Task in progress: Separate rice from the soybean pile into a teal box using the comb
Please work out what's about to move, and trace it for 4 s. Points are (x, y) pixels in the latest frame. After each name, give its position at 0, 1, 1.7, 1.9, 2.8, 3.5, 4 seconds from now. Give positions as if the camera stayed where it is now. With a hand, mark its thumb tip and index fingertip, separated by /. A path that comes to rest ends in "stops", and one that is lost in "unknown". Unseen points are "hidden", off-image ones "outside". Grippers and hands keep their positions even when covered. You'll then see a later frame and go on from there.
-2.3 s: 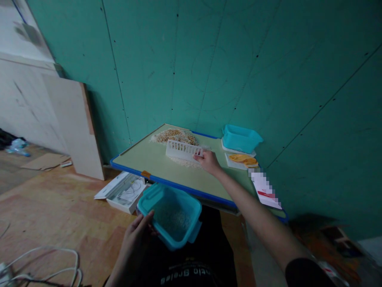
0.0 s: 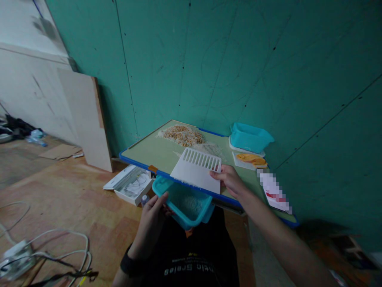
white slotted plastic comb: (196, 169) (219, 163) (190, 166) (189, 166) (235, 165) (198, 157) (179, 162)
teal plastic box: (184, 203) (178, 201) (176, 199) (176, 199) (174, 198) (171, 195) hidden
left hand: (168, 194)/(168, 200) (162, 192)/(161, 201) (162, 190)/(160, 198) (162, 190)/(161, 197) (159, 189)/(157, 199) (157, 186)/(154, 197) unknown
right hand: (208, 174)/(208, 173) (227, 167)/(227, 165) (201, 170)/(202, 168) (200, 170)/(201, 169) (243, 170)/(244, 168) (207, 161)/(208, 160) (190, 164)/(192, 164)

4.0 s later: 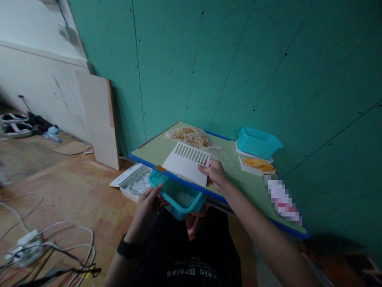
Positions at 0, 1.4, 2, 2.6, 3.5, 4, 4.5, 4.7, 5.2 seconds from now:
white slotted plastic comb: (186, 163) (216, 161) (194, 160) (186, 165) (213, 152) (195, 151) (188, 156) (189, 153) (181, 156)
right hand: (197, 166)/(198, 166) (224, 166)/(224, 165) (203, 163)/(205, 163) (196, 168)/(198, 168) (218, 156)/(220, 155) (201, 155)/(204, 153) (197, 159)/(198, 157) (197, 156)/(199, 155) (191, 160)/(192, 158)

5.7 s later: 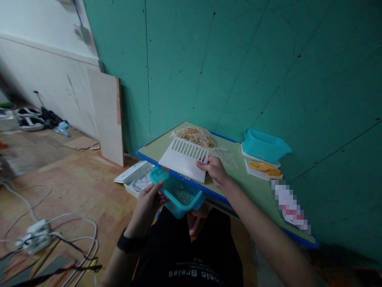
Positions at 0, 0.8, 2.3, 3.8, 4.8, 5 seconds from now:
white slotted plastic comb: (185, 159) (187, 160) (185, 160) (206, 156) (187, 161) (187, 161)
right hand: (195, 163)/(197, 163) (195, 164)/(197, 164) (194, 165)/(196, 164) (212, 160)/(214, 159) (196, 165)/(198, 164) (196, 165)/(198, 164)

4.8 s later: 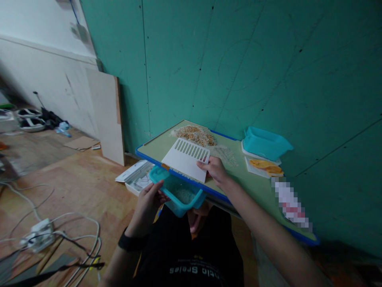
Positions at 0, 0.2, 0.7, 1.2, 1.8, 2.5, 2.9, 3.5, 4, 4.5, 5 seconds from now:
white slotted plastic comb: (187, 159) (187, 159) (188, 160) (190, 160) (189, 163) (256, 170) (260, 178) (232, 158) (254, 168) (231, 159) (212, 152)
teal plastic box: (178, 191) (178, 191) (179, 192) (179, 192) (180, 192) (182, 195) (186, 198) stops
left hand: (166, 180)/(162, 191) (166, 180)/(162, 191) (167, 181)/(162, 192) (167, 182)/(163, 192) (166, 181)/(163, 191) (168, 184)/(164, 195) (172, 187)/(169, 196) (172, 187)/(167, 198) (172, 188)/(168, 198) (173, 190)/(168, 200) (173, 187)/(169, 197)
right hand: (196, 163)/(198, 162) (195, 163)/(197, 163) (197, 164)/(199, 162) (198, 164)/(200, 164) (197, 166)/(199, 165) (261, 179)/(261, 178) (266, 185)/(267, 190) (241, 165)/(240, 165) (260, 176)/(260, 181) (237, 169)/(237, 172) (220, 157)/(221, 156)

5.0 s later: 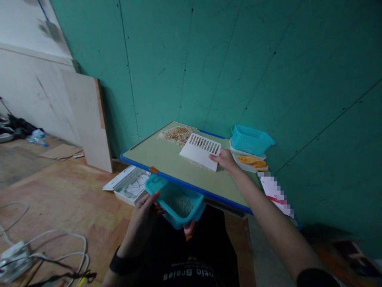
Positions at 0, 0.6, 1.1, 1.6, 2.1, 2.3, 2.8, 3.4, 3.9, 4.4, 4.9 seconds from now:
white slotted plastic comb: (201, 151) (190, 154) (236, 170) (209, 172) (196, 171) (197, 170) (198, 170) (200, 164) (196, 156) (176, 162) (176, 164)
teal plastic box: (175, 202) (181, 203) (182, 205) (183, 203) (178, 202) (178, 203) (179, 201) (174, 200) (169, 199) (169, 202) (166, 197)
left hand: (161, 191)/(157, 202) (165, 193)/(163, 202) (166, 195)/(165, 201) (167, 194)/(165, 203) (163, 195)/(162, 202) (162, 194)/(162, 202) (164, 193)/(162, 203) (158, 194)/(159, 200) (153, 193)/(152, 200) (152, 198)/(153, 206) (152, 194)/(153, 205)
right hand: (208, 157)/(210, 155) (199, 159)/(200, 157) (242, 175)/(243, 173) (218, 176)/(219, 176) (206, 174)/(207, 173) (207, 174)/(208, 173) (208, 174)/(208, 172) (209, 168)/(209, 168) (202, 160)/(205, 160) (184, 165)/(187, 164) (184, 166)/(186, 166)

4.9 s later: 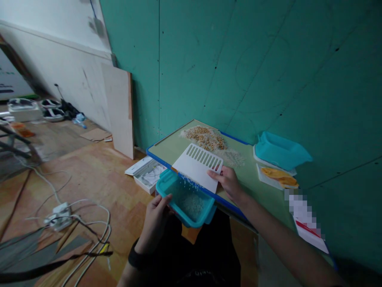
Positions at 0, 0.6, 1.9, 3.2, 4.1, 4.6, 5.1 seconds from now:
white slotted plastic comb: (198, 167) (201, 163) (258, 156) (258, 159) (242, 166) (229, 160) (218, 153)
left hand: (174, 194)/(173, 203) (172, 186)/(171, 193) (167, 193)/(165, 200) (170, 195)/(166, 202) stops
right hand: (207, 171)/(208, 170) (212, 168)/(211, 169) (261, 165)/(262, 166) (261, 169)/(260, 170) (246, 178)/(246, 184) (237, 172)/(238, 175) (226, 161)/(227, 163)

